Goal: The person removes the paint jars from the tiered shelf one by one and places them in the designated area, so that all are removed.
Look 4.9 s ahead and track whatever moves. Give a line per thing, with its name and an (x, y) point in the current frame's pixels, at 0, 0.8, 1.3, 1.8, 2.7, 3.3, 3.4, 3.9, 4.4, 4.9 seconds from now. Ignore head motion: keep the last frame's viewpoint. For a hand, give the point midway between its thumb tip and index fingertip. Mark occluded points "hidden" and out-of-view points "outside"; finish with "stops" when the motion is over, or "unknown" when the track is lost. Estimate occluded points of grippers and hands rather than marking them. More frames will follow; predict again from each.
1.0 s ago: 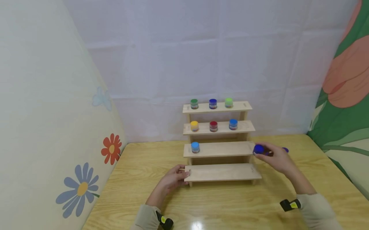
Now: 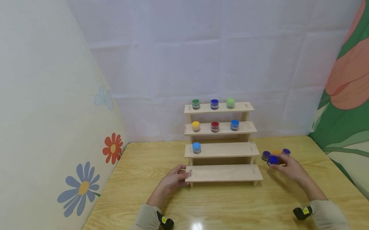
right hand: (257, 159) (255, 164) (255, 164) (256, 164) (230, 142) (205, 144) (203, 145) (191, 145) (185, 145) (183, 146)

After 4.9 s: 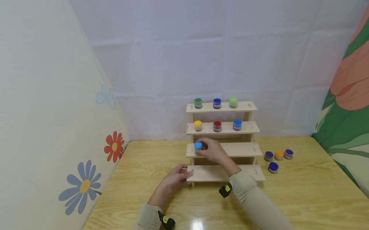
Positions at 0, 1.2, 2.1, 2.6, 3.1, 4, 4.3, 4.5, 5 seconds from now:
light blue paint jar: (198, 147) (215, 147) (257, 151) (275, 154) (282, 159) (286, 165) stops
right hand: (184, 146) (199, 147) (240, 148) (257, 151) (264, 156) (269, 161) (268, 162) (269, 161) (268, 146)

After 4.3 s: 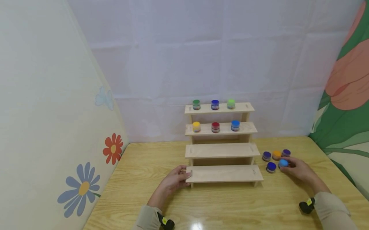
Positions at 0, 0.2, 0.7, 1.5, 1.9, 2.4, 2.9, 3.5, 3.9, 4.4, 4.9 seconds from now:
medium blue paint jar: (235, 125) (235, 125) (235, 125) (235, 125) (235, 125) (235, 125) (235, 125) (248, 127) (265, 137) (282, 147) (292, 154)
right hand: (266, 162) (267, 161) (266, 147) (239, 126) (231, 124) (224, 123) (221, 124) (233, 127) (248, 135) (265, 144) (274, 152)

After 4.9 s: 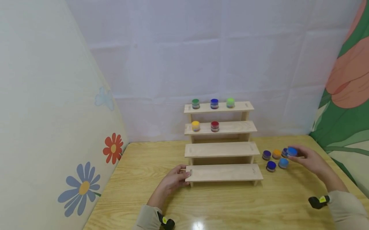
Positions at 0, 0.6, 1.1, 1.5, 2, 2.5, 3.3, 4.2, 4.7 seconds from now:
medium blue paint jar: (292, 153) (296, 159) (295, 162) stops
right hand: (274, 151) (280, 157) (280, 159) (278, 159) (278, 158) (273, 143) (237, 127) (213, 123) (206, 123)

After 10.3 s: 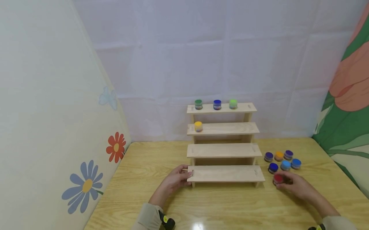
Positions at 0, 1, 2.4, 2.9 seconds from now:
right hand: (261, 178) (245, 146) (196, 126) (188, 125)

